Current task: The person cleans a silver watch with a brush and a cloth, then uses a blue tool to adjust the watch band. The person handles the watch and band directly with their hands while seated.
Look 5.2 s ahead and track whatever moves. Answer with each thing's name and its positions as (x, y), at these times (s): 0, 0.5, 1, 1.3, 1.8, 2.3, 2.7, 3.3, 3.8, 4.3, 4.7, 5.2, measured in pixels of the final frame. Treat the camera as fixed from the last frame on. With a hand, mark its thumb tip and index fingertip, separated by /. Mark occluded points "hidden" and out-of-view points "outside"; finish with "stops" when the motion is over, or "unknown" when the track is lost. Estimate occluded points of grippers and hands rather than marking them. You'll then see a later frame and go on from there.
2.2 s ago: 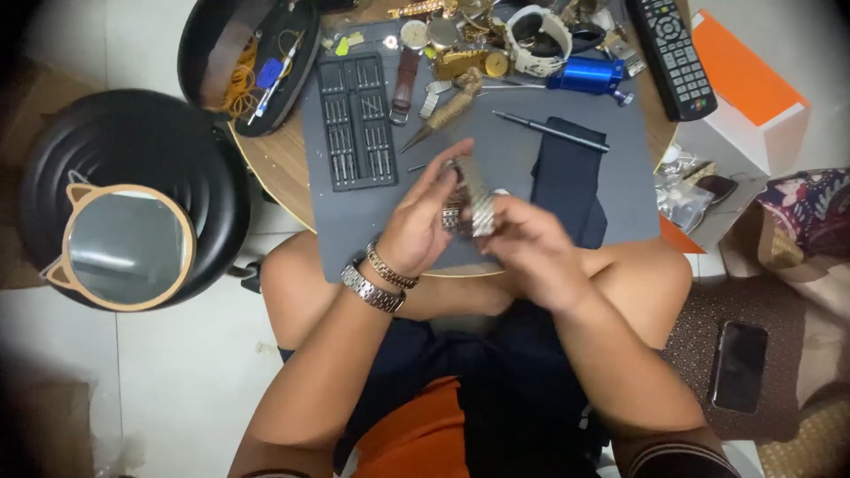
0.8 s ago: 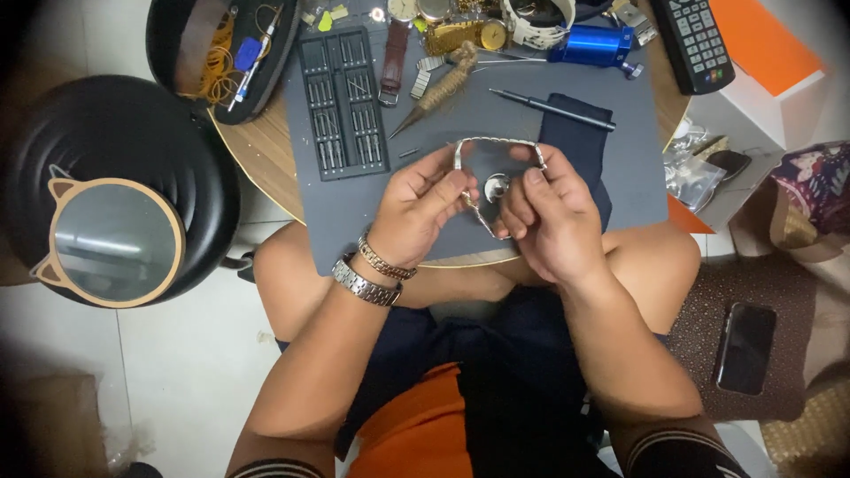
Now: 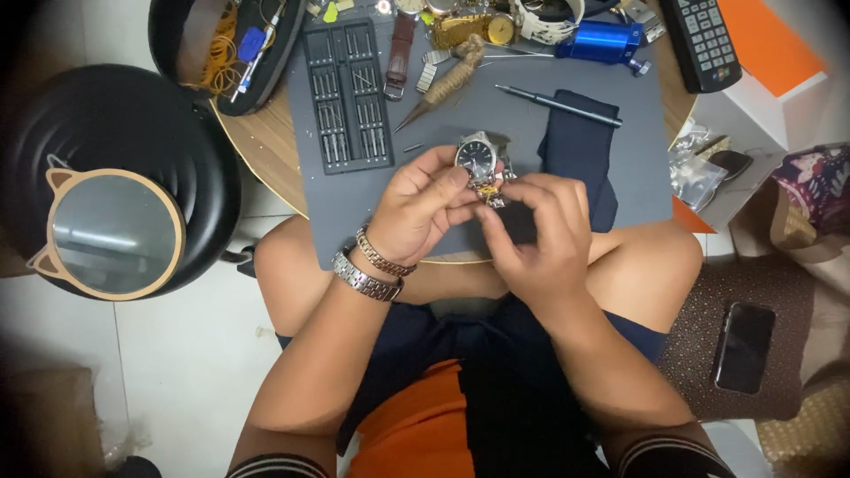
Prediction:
silver metal-band watch: (479, 162) (476, 161) (474, 159) (474, 157) (478, 162) (470, 159) (469, 161) (480, 172) (518, 156) (517, 195) (501, 233) (502, 234)
thin yellow rubber band: (489, 193) (489, 185) (488, 189) (487, 191) (486, 194) (484, 188) (483, 200) (494, 201) (559, 166) (554, 181) (548, 233) (535, 232)
left hand: (461, 175)/(473, 157) (468, 168)/(470, 155) (469, 172)/(468, 163) (471, 167)/(471, 157) (474, 173)/(474, 148) (466, 168)/(467, 139) (466, 167)/(466, 138) (474, 177)/(486, 155) (477, 203)/(496, 173) (502, 251)/(509, 241) (504, 239)/(512, 204) (503, 250)/(516, 209)
right hand: (477, 208)/(500, 190) (490, 192)/(498, 180) (492, 181)/(495, 173) (494, 177)/(496, 171) (492, 214)/(494, 210) (494, 210)/(505, 209) (481, 237)/(484, 233) (489, 219)/(511, 229) (556, 183)/(587, 197) (551, 192)/(579, 212) (527, 234)/(567, 246) (530, 250)/(555, 245)

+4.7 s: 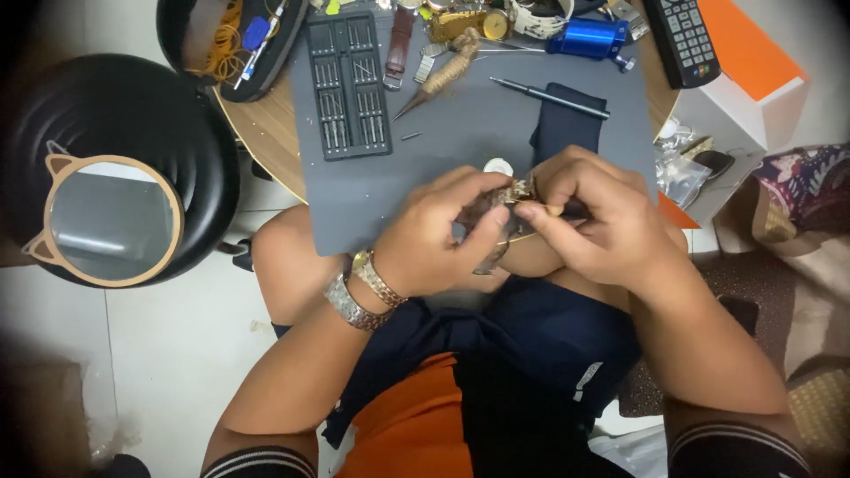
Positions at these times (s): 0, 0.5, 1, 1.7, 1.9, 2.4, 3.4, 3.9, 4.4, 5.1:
silver metal-band watch: (497, 207) (498, 208) (479, 226) (471, 227) (477, 228) (385, 226) (444, 224) (451, 233) (465, 237) (463, 224)
thin yellow rubber band: (542, 206) (529, 207) (501, 221) (522, 220) (535, 217) (542, 165) (552, 87) stops
left hand: (500, 212)/(508, 181) (500, 221)/(511, 184) (505, 238)/(475, 227) (495, 244)/(461, 230) (500, 240)/(467, 229) (416, 232)/(385, 234) (479, 230)/(455, 220) (487, 263)/(458, 242) (480, 269)/(476, 250) (489, 235)/(470, 231)
right hand: (522, 206)/(560, 217) (524, 222)/(549, 218) (509, 214)/(585, 220) (547, 184)/(594, 215) (557, 161)/(603, 204) (720, 125)/(733, 108) (479, 224)/(467, 196) (493, 236)/(476, 233) (501, 238)/(496, 235) (515, 260)/(500, 258)

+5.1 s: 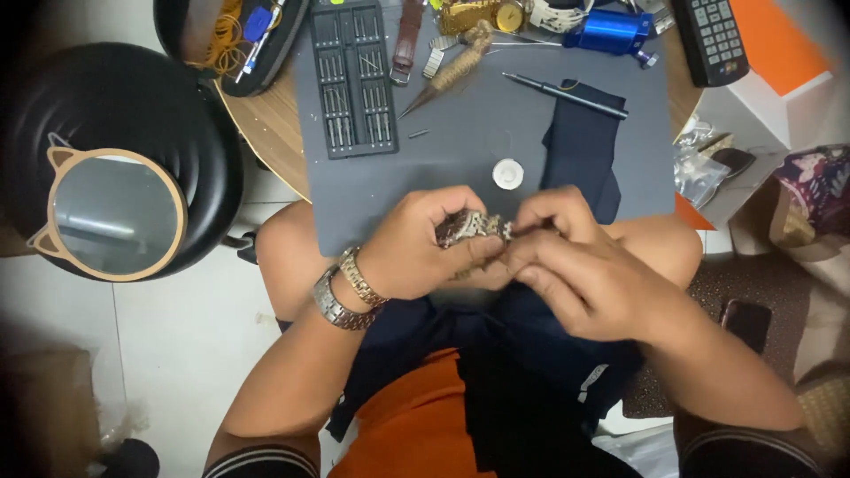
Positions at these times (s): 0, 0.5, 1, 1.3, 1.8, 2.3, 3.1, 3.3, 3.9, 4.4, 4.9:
silver metal-band watch: (471, 230) (478, 242) (463, 238) (448, 234) (470, 241) (473, 236) (496, 246) (494, 245) (474, 241) (440, 208) (468, 224)
left hand: (498, 242)/(478, 236) (504, 254)/(488, 243) (500, 232)/(494, 232) (469, 226)/(468, 231) (482, 257)/(482, 249) (484, 248)/(487, 242) (491, 215)/(514, 188) (486, 217)/(508, 185) (492, 249)/(502, 194) (464, 206)/(459, 168) (474, 228)/(475, 186)
right hand: (524, 271)/(509, 267) (502, 268)/(541, 286) (478, 313)/(494, 319) (517, 279)/(524, 264) (491, 243)/(482, 218) (490, 257)/(494, 208) (504, 234)/(495, 221) (506, 239)/(496, 227) (497, 231)/(490, 211) (503, 259)/(494, 261) (499, 229)/(505, 198)

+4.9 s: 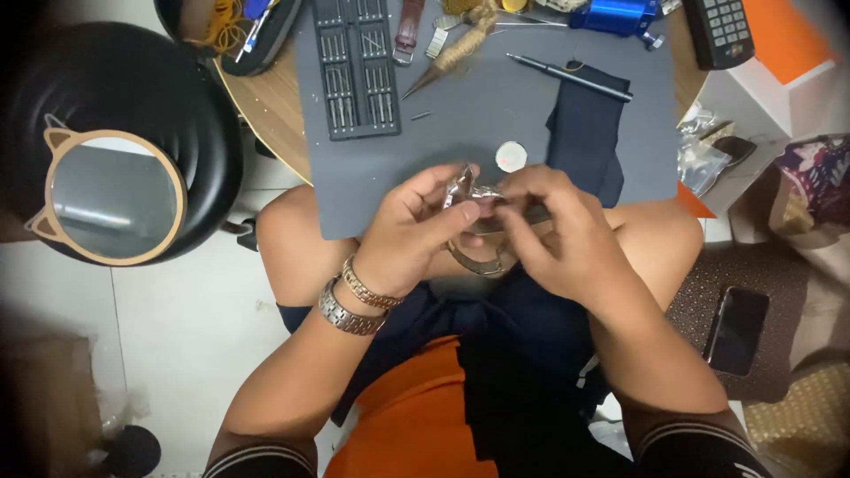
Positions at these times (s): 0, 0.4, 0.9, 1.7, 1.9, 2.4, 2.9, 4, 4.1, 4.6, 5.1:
silver metal-band watch: (471, 206) (493, 208) (486, 216) (482, 199) (485, 202) (495, 215) (499, 227) (511, 248) (508, 246) (502, 257) (491, 267)
left hand: (477, 209)/(477, 168) (497, 222)/(493, 181) (502, 229)/(495, 183) (503, 216)/(489, 163) (509, 224)/(496, 167) (495, 237)/(501, 181) (512, 255)/(515, 194) (516, 271)/(537, 212) (510, 267)/(530, 201) (487, 262)/(522, 227) (465, 266)/(501, 261)
right hand: (502, 210)/(509, 179) (555, 184)/(505, 200) (501, 211)/(499, 206) (515, 191)/(505, 173) (509, 187)/(509, 179) (514, 207)/(515, 212) (542, 232)/(538, 232) (555, 233)/(554, 245) (540, 227)/(544, 240) (511, 224)/(518, 232) (499, 230)/(511, 235)

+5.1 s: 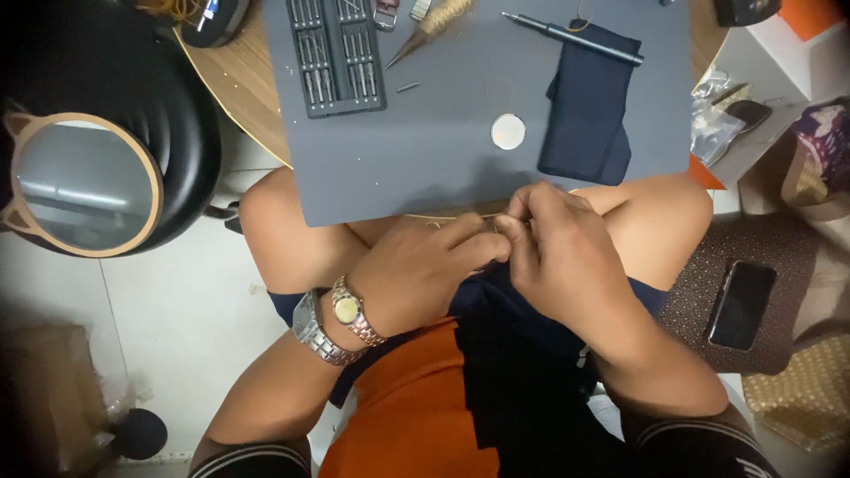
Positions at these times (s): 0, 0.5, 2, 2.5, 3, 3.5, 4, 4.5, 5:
silver metal-band watch: (489, 255) (465, 263) (468, 259) (468, 255) (485, 272) (473, 231) (513, 237) (526, 236) (530, 250)
left hand: (461, 254)/(500, 248) (469, 286)/(486, 237) (488, 278)/(489, 249) (476, 260)/(472, 245) (485, 279)/(494, 251) (492, 251)/(492, 199) (503, 239)/(519, 205) (522, 231)/(529, 210) (521, 240)/(517, 225)
right hand: (498, 215)/(510, 220) (498, 241)/(495, 246) (478, 285)/(484, 287) (485, 242)/(489, 255) (497, 250)/(503, 256) (523, 221)/(532, 229) (529, 266)/(536, 258) (532, 240)/(544, 239) (519, 284)/(527, 280)

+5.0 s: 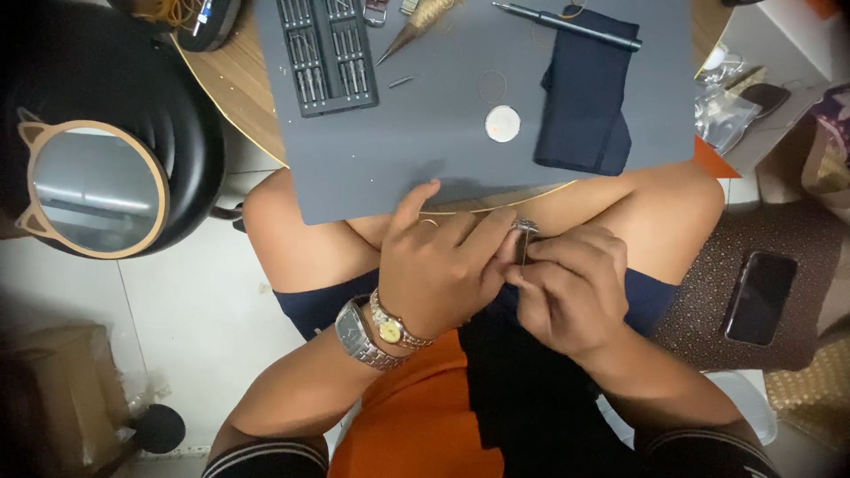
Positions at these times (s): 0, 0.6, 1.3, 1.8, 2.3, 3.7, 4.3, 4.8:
silver metal-band watch: (521, 242) (474, 232) (441, 217) (502, 221) (457, 231) (445, 139) (449, 146) (448, 146)
left hand: (511, 231)/(508, 217) (479, 208)/(478, 197) (452, 213)/(445, 171) (473, 213)/(497, 174) (475, 218)/(496, 191) (426, 102)/(473, 91) (433, 105)/(475, 87) (436, 112)/(469, 80)
right hand: (509, 276)/(518, 273) (494, 300)/(496, 301) (480, 260)/(489, 164) (564, 197)/(545, 144) (573, 139)/(547, 144) (458, 137)/(467, 125) (458, 129)/(454, 120) (466, 135)/(457, 117)

